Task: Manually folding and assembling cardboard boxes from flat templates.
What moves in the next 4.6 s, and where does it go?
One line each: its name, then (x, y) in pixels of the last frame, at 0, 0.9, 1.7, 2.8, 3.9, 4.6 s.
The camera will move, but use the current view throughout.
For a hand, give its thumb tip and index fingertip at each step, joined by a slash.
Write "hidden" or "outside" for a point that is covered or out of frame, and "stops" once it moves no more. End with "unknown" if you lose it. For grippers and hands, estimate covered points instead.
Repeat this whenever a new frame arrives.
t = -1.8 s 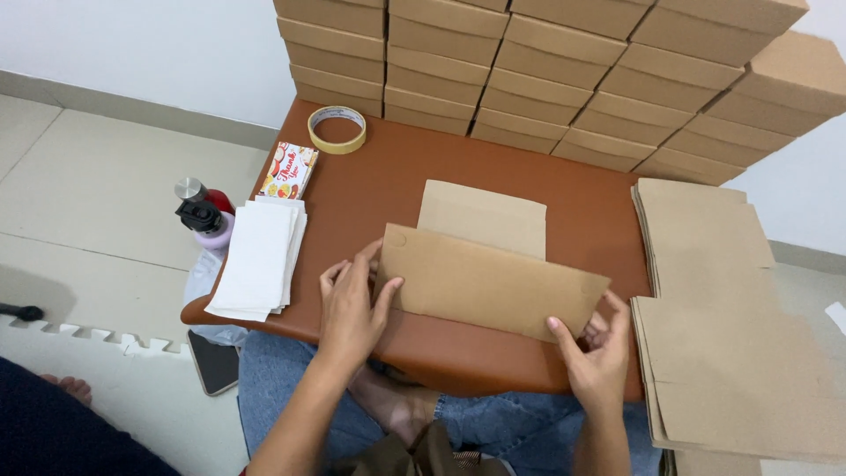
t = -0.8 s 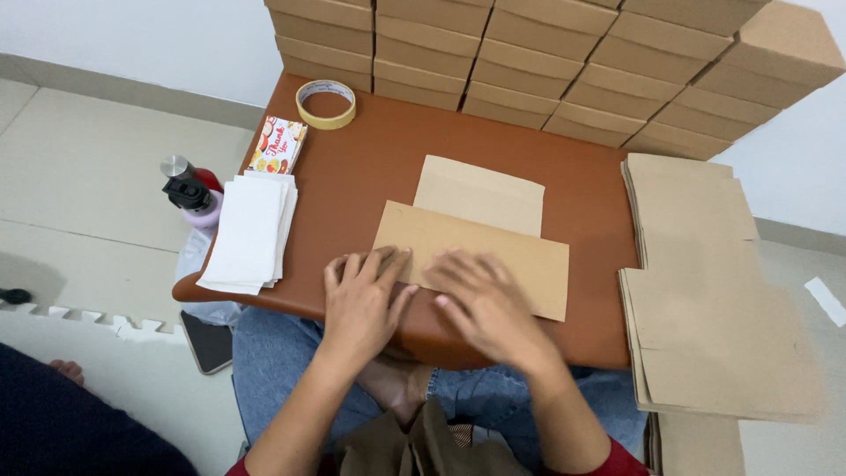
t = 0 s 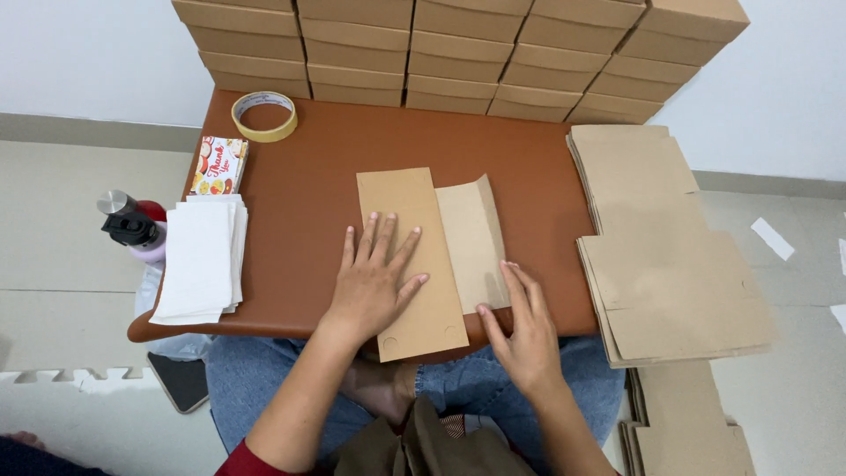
brown cardboard box template: (430, 258) (425, 257) (449, 248) (404, 248) (396, 216) (410, 189)
left hand: (426, 275)/(416, 234) (425, 278)/(416, 239) (364, 317)/(362, 278) (370, 323)/(394, 285) (411, 333)/(407, 275) (377, 269)/(375, 218)
right hand: (482, 309)/(503, 265) (469, 296)/(470, 258) (540, 271)/(578, 240) (442, 228)/(446, 209) (490, 198)/(496, 211) (481, 264)/(472, 242)

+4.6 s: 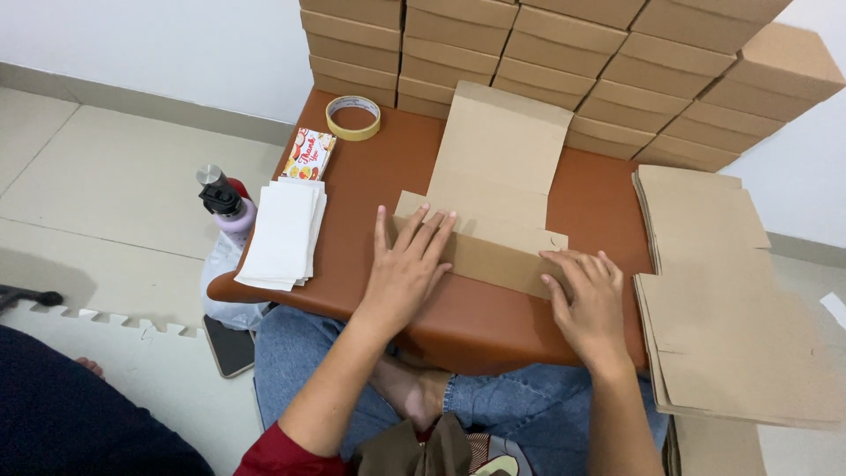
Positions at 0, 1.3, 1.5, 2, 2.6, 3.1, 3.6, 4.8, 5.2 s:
brown cardboard box template: (492, 196) (482, 200) (471, 198) (490, 207) (498, 211) (492, 213) (492, 212) (476, 222) (472, 233)
left hand: (446, 265)/(456, 216) (470, 333)/(487, 304) (466, 332)/(487, 301) (481, 339)/(487, 318) (500, 316)/(496, 307) (498, 324)/(502, 271) (500, 321)/(502, 273) (499, 332)/(501, 284) (501, 340)/(499, 290)
right hand: (546, 279)/(541, 256) (483, 345)/(494, 301) (487, 326)/(499, 285) (493, 328)/(505, 291) (542, 302)/(582, 268) (506, 303)/(516, 262) (526, 250)/(547, 221) (528, 212)/(538, 180) (525, 218)/(530, 179)

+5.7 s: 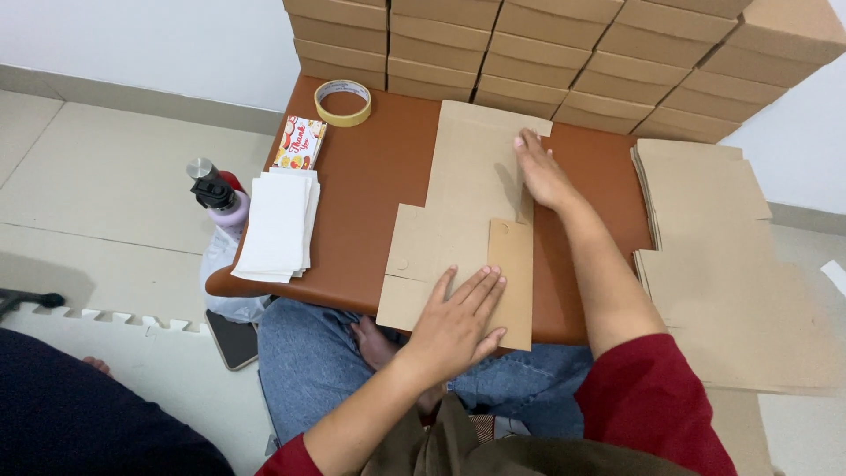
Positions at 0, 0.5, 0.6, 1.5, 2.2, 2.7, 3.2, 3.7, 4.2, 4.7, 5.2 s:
brown cardboard box template: (473, 222) (482, 220) (491, 216) (488, 211) (485, 210) (491, 206) (493, 206) (496, 207) (498, 207) (498, 224) (503, 228)
left hand: (503, 332)/(502, 282) (522, 323)/(518, 266) (499, 327)/(487, 277) (468, 353)/(465, 306) (452, 287)/(402, 242) (455, 299)/(467, 249) (461, 262)/(461, 215) (462, 239)/(461, 185) (478, 214)/(472, 169) (483, 237)/(439, 165) (504, 218)/(472, 167)
right hand: (517, 134)/(524, 132) (536, 283)/(535, 241) (519, 337)/(521, 286) (477, 356)/(492, 301) (480, 346)/(478, 306) (467, 338)/(483, 285) (457, 316)/(472, 271) (455, 316)/(474, 270) (452, 327)/(473, 272) (492, 348)/(479, 306) (495, 345)/(478, 307)

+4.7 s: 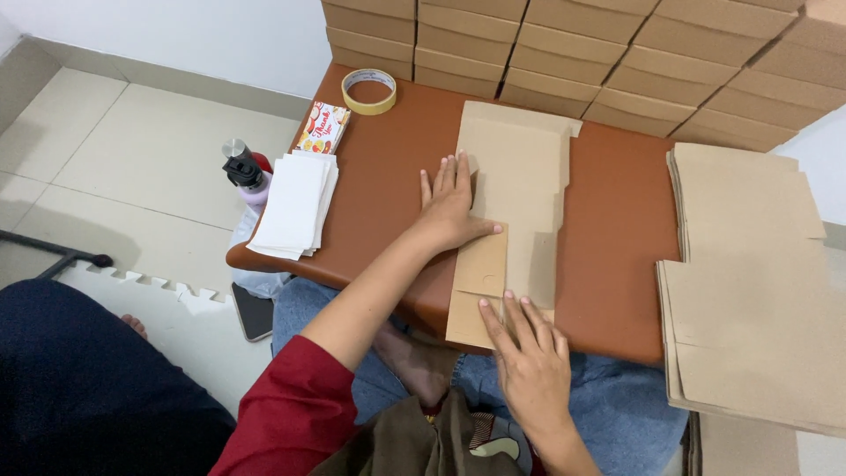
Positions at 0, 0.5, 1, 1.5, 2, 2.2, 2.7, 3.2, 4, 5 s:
brown cardboard box template: (513, 218) (518, 222) (511, 224) (494, 224) (502, 225) (508, 222) (504, 212) (503, 213) (495, 212) (487, 223)
left hand: (499, 232)/(459, 155) (521, 214)/(493, 160) (503, 168)/(476, 133) (425, 215)/(395, 180) (534, 309)/(546, 306) (539, 317)/(541, 317) (542, 314)/(532, 324) (540, 315)/(530, 325) (537, 307)/(524, 323) (500, 316)/(511, 325)
right hand: (495, 343)/(484, 299) (498, 341)/(483, 300) (517, 346)/(496, 305) (623, 339)/(644, 302) (606, 343)/(610, 349) (578, 323)/(581, 321) (562, 316)/(562, 314) (560, 316)/(561, 317) (557, 321)/(554, 320) (623, 306)/(592, 282)

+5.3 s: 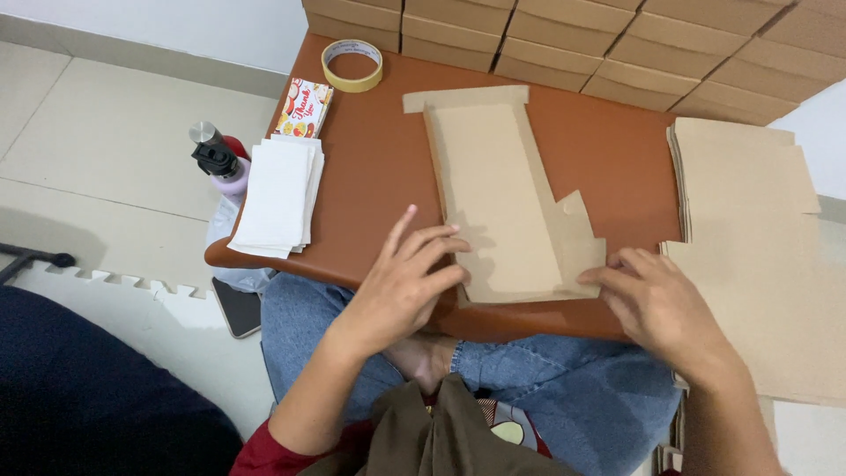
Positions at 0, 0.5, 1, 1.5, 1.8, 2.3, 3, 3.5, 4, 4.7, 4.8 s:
brown cardboard box template: (500, 198) (494, 194) (481, 195) (478, 193) (482, 193) (493, 196) (495, 192) (500, 190) (498, 187) (518, 202) (521, 204)
left hand: (445, 279)/(457, 279) (483, 311)/(480, 305) (453, 292)/(451, 290) (455, 293)/(454, 289) (458, 294)/(456, 290) (455, 297)/(453, 293) (459, 306)/(455, 293) (468, 308)/(450, 291) (436, 270)/(438, 270) (469, 257)/(466, 260) (479, 262)/(469, 268)
right hand: (604, 295)/(589, 283) (503, 312)/(526, 269) (475, 286)/(477, 301) (468, 281)/(471, 301) (468, 282)/(473, 304) (470, 285)/(472, 299) (485, 295)/(476, 283) (472, 273)/(459, 273) (520, 241)/(506, 233) (536, 254)/(539, 249) (527, 256)/(531, 252)

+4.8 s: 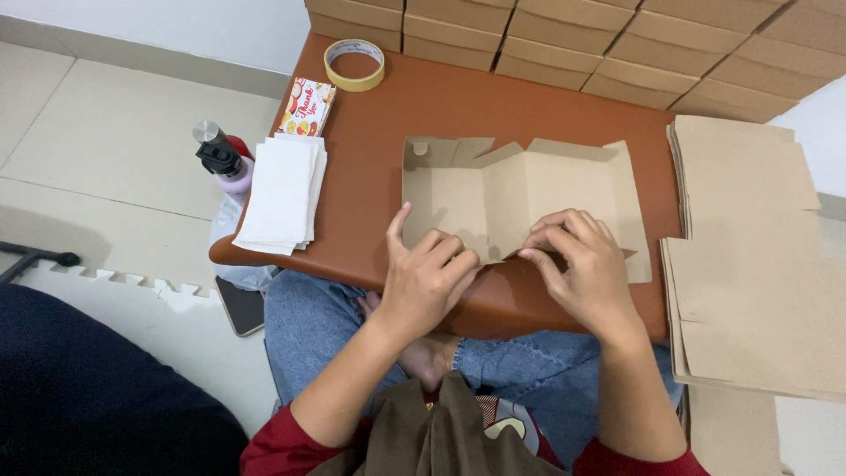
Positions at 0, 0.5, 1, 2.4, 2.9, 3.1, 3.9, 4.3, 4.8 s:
brown cardboard box template: (520, 201) (508, 199) (515, 203) (509, 213) (499, 204) (501, 204) (504, 209) (497, 207) (497, 196)
left hand: (478, 260)/(468, 266) (466, 260)/(464, 264) (469, 261)/(475, 265) (466, 206)/(460, 179) (470, 265)/(469, 271) (474, 265)/(474, 273) (472, 273)/(471, 287) (476, 264)/(467, 278) (472, 268)/(468, 269)
right hand: (526, 253)/(530, 249) (542, 254)/(548, 257) (523, 250)/(527, 252) (537, 268)/(537, 268) (500, 255)/(504, 254) (494, 257)/(500, 259) (493, 262)/(502, 264) (488, 254)/(496, 264) (488, 250)/(490, 258)

